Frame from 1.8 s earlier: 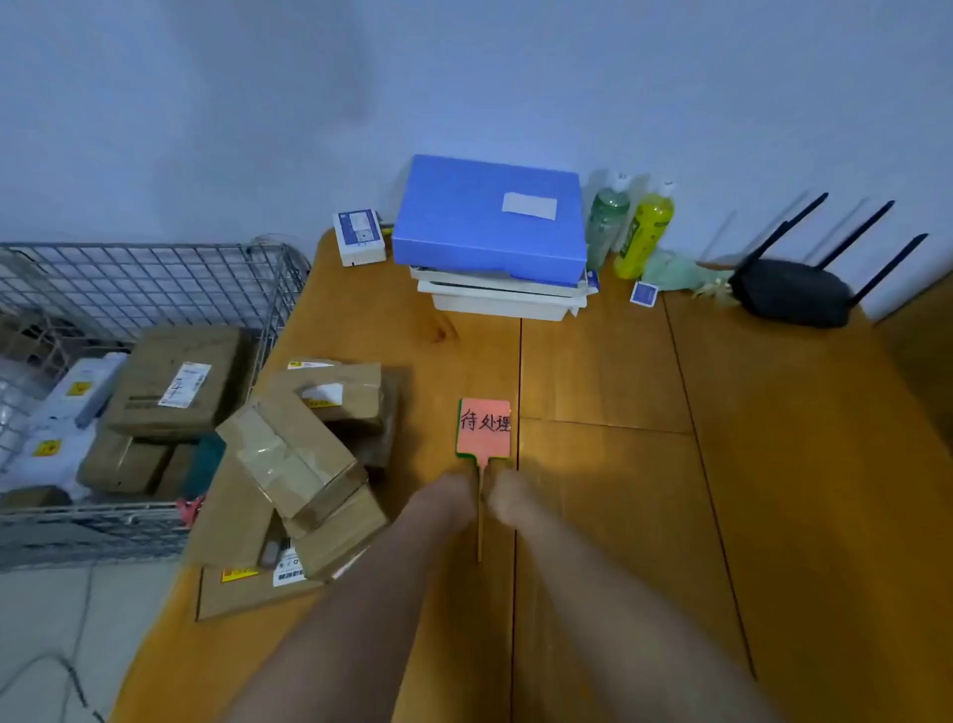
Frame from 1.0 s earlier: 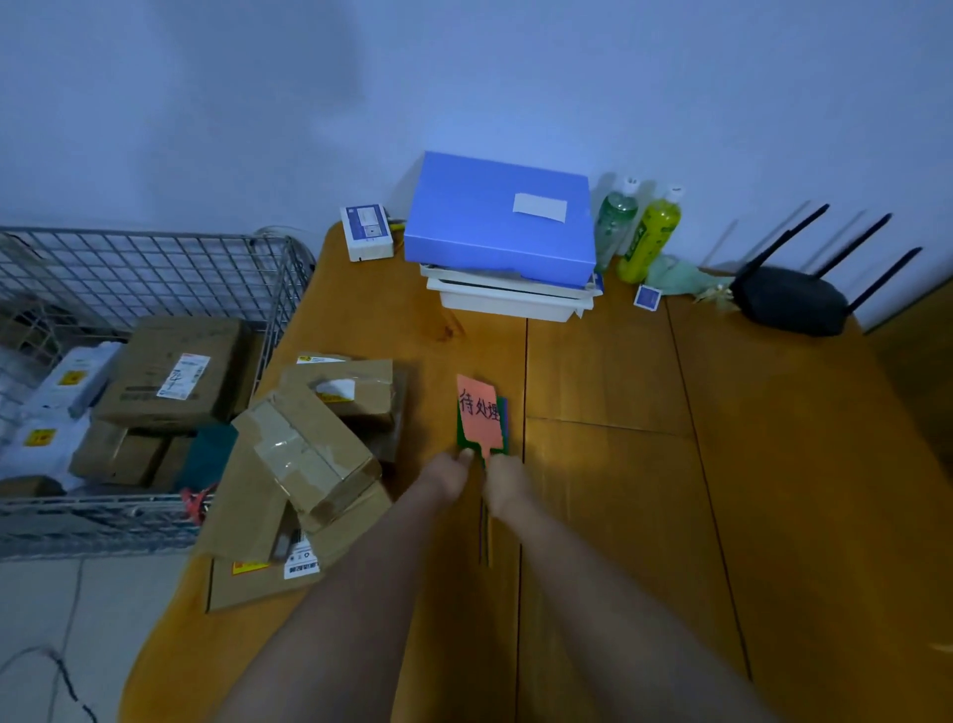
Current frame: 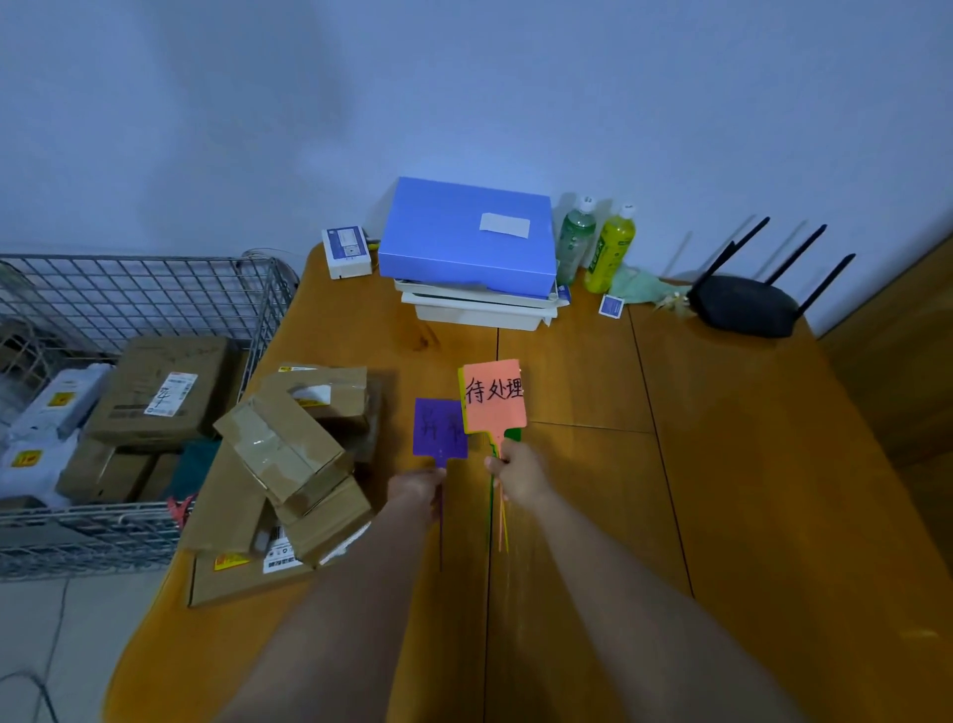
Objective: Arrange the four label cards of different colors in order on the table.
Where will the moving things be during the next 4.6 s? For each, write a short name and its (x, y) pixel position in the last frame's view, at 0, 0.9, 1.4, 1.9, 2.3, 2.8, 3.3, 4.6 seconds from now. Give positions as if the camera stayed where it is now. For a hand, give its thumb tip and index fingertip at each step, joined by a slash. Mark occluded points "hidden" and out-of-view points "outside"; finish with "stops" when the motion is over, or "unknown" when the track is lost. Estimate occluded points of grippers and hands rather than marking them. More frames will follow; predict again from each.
pink label card: (494, 395) (493, 415) (498, 412) (506, 413) (542, 410) (538, 434) (535, 456) (545, 463)
purple label card: (439, 428) (444, 455) stops
yellow label card: (463, 398) (460, 411) (460, 410) (468, 416) (461, 414) (459, 423) (457, 433) (633, 424)
green label card: (512, 432) (517, 454) (469, 426) (536, 461) (509, 422) (472, 432) (439, 441) (562, 407)
left hand: (449, 474)/(447, 476) (492, 466)/(496, 478) (499, 481)/(491, 477) (513, 476)/(511, 478) (481, 475)/(490, 475) unknown
right hand: (485, 460)/(494, 472) (488, 479)/(487, 490) (491, 491)/(488, 500) (515, 490)/(500, 490) (546, 489)/(531, 490) unknown

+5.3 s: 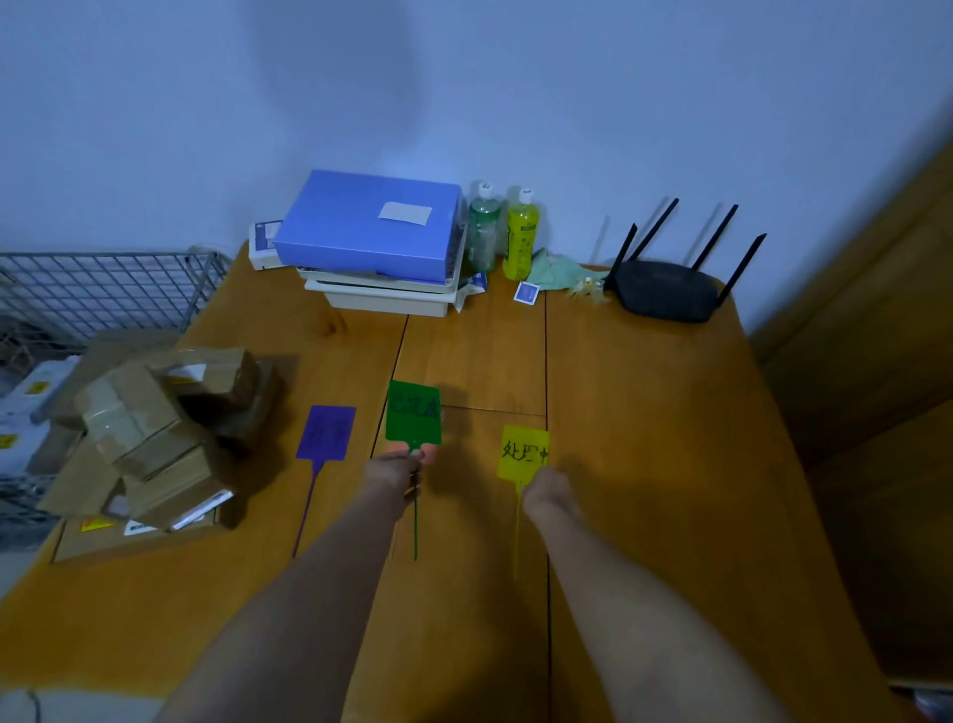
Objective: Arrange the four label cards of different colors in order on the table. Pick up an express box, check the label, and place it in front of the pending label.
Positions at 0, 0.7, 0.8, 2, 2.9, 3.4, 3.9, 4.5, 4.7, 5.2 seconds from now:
green label card: (412, 413) (550, 399) (604, 415) (660, 473) stops
taped oblong cardboard box: (137, 419) (137, 419) (137, 419) (137, 419) (158, 412) (114, 340) (176, 262) (102, 29) (136, 5) (170, 13)
left hand: (424, 457)/(421, 458) (581, 454)/(584, 465) (582, 465)/(587, 478) (326, 434)/(335, 451) (59, 400)/(97, 423) (14, 353)/(77, 352) outside/(158, 287) outside/(8, 47) outside/(40, 5) outside/(110, 29)
right hand: (534, 494)/(538, 491) (591, 483)/(601, 495) (626, 488)/(635, 501) (555, 446)/(550, 447) (119, 427)/(126, 416) (111, 327)/(75, 334) (158, 212)/(117, 245) outside outside outside

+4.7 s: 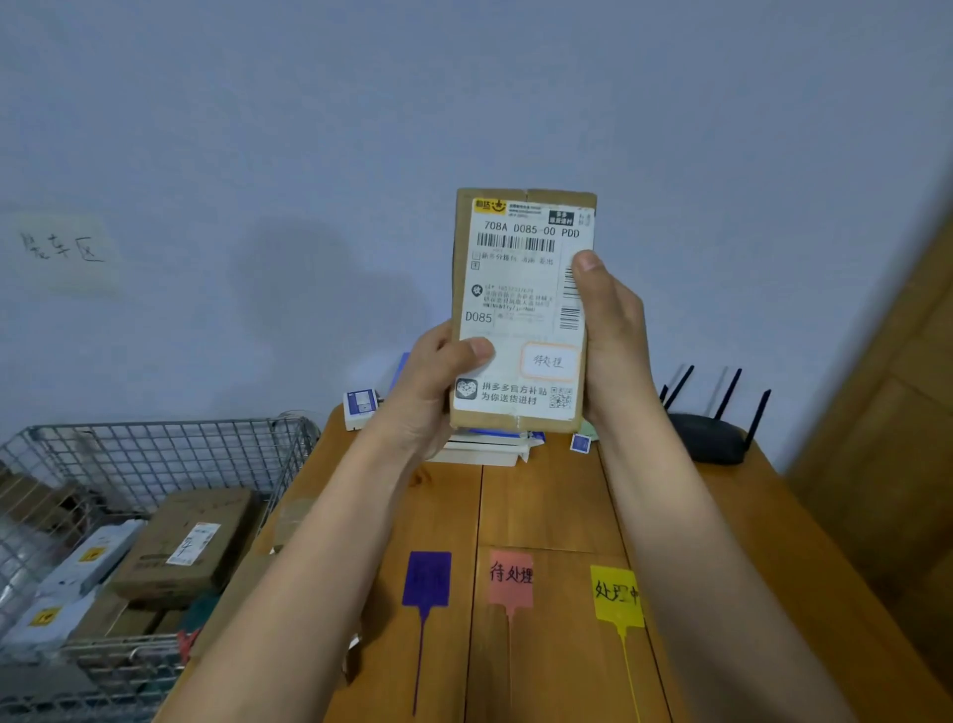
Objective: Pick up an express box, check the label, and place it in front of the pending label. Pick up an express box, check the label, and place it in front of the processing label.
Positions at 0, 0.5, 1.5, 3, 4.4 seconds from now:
taped oblong cardboard box: (523, 310) (541, 314) (491, 626) (510, 657) (510, 657)
small squarish cardboard box: (328, 629) (328, 629) (328, 629) (317, 602) (466, 400)
left hand: (489, 355)/(522, 320) (509, 356)/(534, 324) (474, 624)/(466, 635) (319, 604)/(265, 609) (423, 410)/(471, 406)
right hand: (565, 261)/(531, 274) (584, 271)/(548, 279) (508, 632)/(502, 617) (342, 609)/(350, 590) (497, 409)/(505, 368)

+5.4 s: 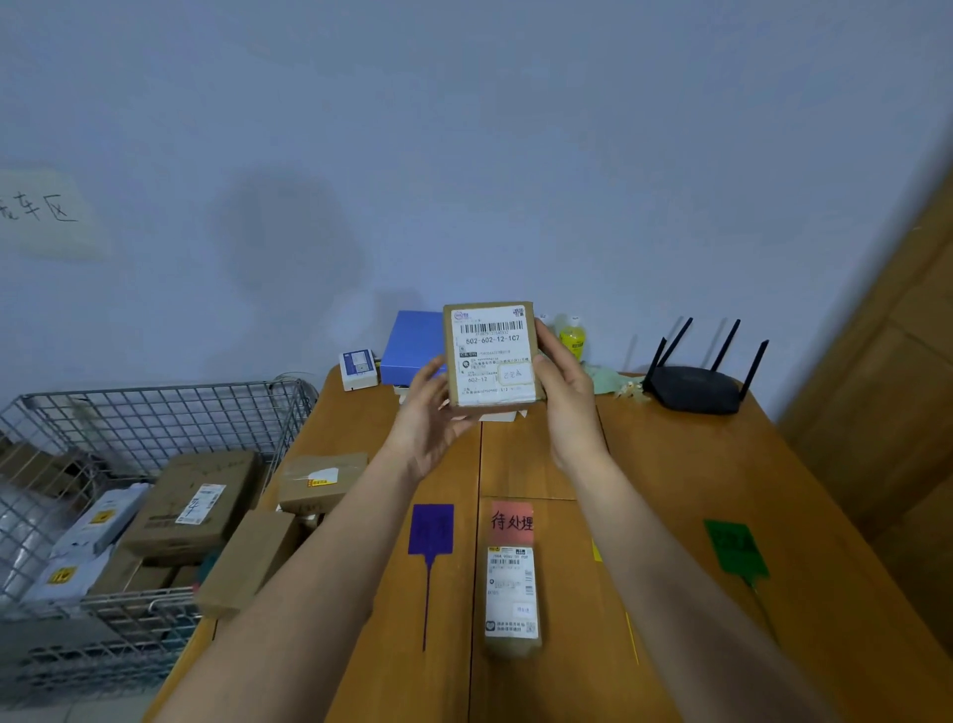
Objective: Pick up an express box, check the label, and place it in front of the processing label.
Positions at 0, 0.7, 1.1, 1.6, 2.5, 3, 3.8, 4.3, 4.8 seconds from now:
small squarish cardboard box: (491, 356) (637, 475) (710, 546) (788, 599) (777, 604) stops
oblong cardboard box with red-bordered sticker: (247, 562) (247, 562) (247, 562) (247, 562) (247, 562) (247, 562) (286, 553) (402, 440) (487, 366)
left hand: (451, 372)/(455, 358) (622, 486)/(603, 469) (700, 552)/(672, 548) (792, 609)/(759, 602) (734, 584)/(695, 572) (370, 527)/(360, 535) (272, 564)/(242, 569) (362, 463)/(414, 472) (483, 383)/(465, 357)
right hand: (532, 354)/(534, 316) (674, 477)/(670, 457) (749, 543)/(740, 538) (825, 610)/(816, 596) (818, 562)/(813, 561) (458, 533)/(453, 546) (382, 544)/(377, 552) (418, 423)/(411, 424) (509, 355)/(513, 336)

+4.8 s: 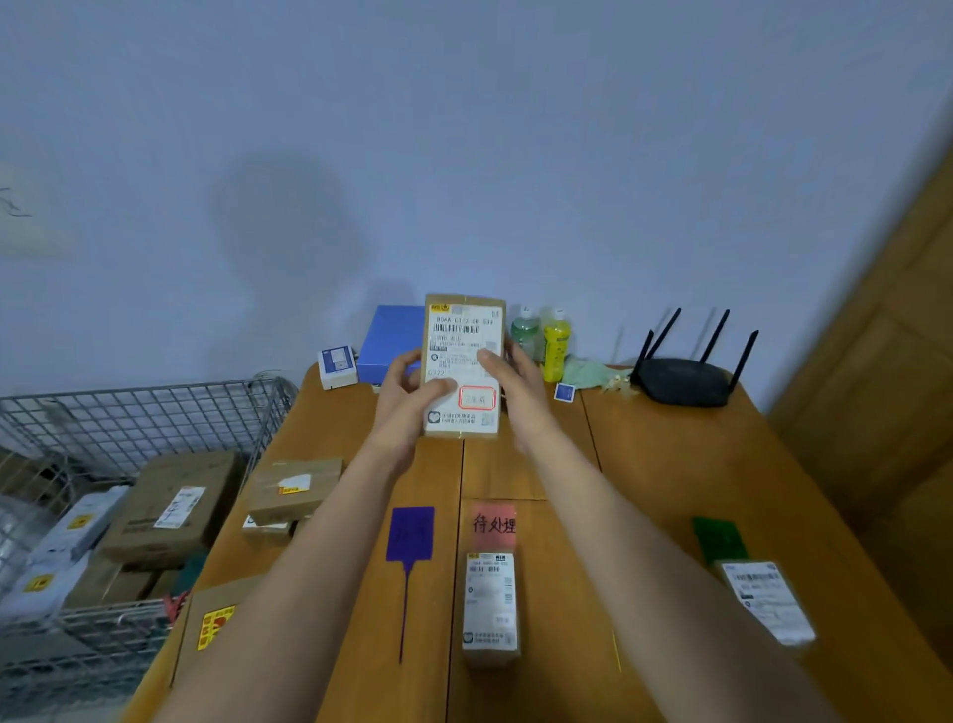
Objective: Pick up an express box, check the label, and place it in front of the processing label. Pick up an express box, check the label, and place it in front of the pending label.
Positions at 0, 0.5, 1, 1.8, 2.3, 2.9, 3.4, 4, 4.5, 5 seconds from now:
oblong cardboard box with red-bordered sticker: (463, 365) (512, 296) (507, 383) (540, 533) (449, 529) (654, 617) outside outside (807, 688) (807, 688)
left hand: (451, 389)/(432, 360) (492, 323)/(464, 276) (503, 390)/(475, 368) (548, 553)/(533, 526) (439, 544)/(428, 525) (657, 640)/(630, 616) outside outside (665, 651)/(634, 629) (315, 622)/(310, 627)
right hand: (478, 359)/(484, 337) (535, 284)/(538, 246) (526, 367)/(528, 365) (572, 529)/(567, 523) (468, 517)/(470, 515) (690, 617)/(683, 613) outside outside (741, 621)/(728, 619) (434, 581)/(430, 595)

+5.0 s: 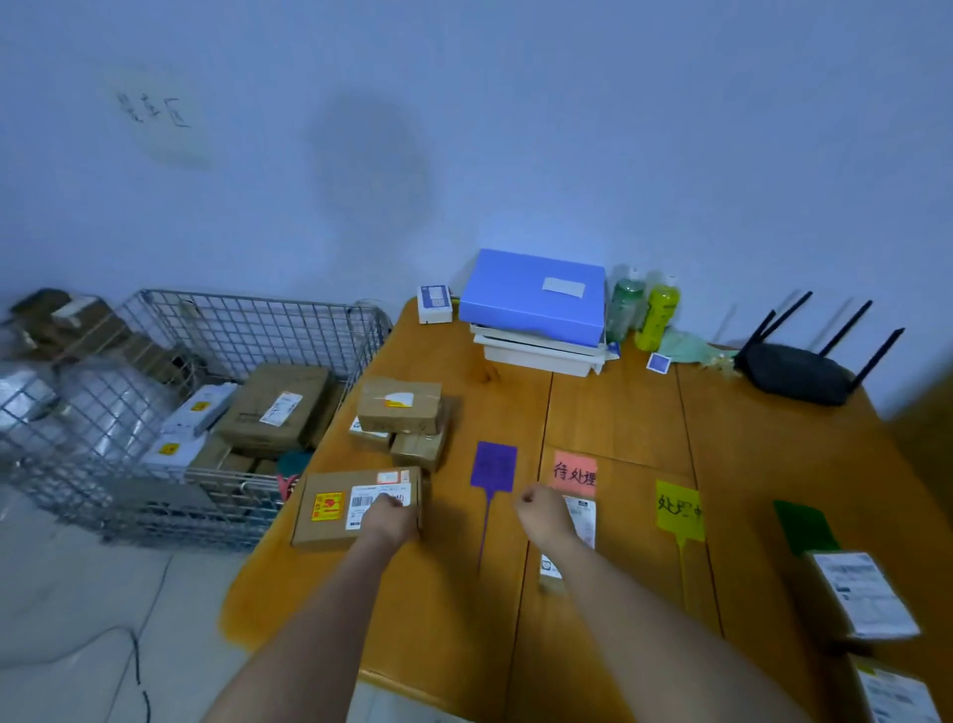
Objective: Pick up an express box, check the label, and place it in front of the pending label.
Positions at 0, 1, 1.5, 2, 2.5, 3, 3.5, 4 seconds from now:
flat cardboard box with yellow fragile sticker: (356, 505) (360, 500) (339, 449) (422, 410) (524, 263) (547, 185) (548, 206) (539, 299)
left hand: (413, 514)/(408, 518) (338, 502)/(293, 516) (298, 428)/(291, 416) (408, 363)/(396, 327) (425, 259)/(421, 244) (406, 162)/(418, 149) (420, 191)/(423, 182) (456, 330)/(477, 282)
right hand: (521, 502)/(520, 511) (405, 508)/(406, 507) (429, 435)/(414, 471) (443, 357)/(465, 359) (584, 268)/(579, 268) (628, 210)/(625, 200) (623, 224)/(622, 217) (590, 247)/(596, 255)

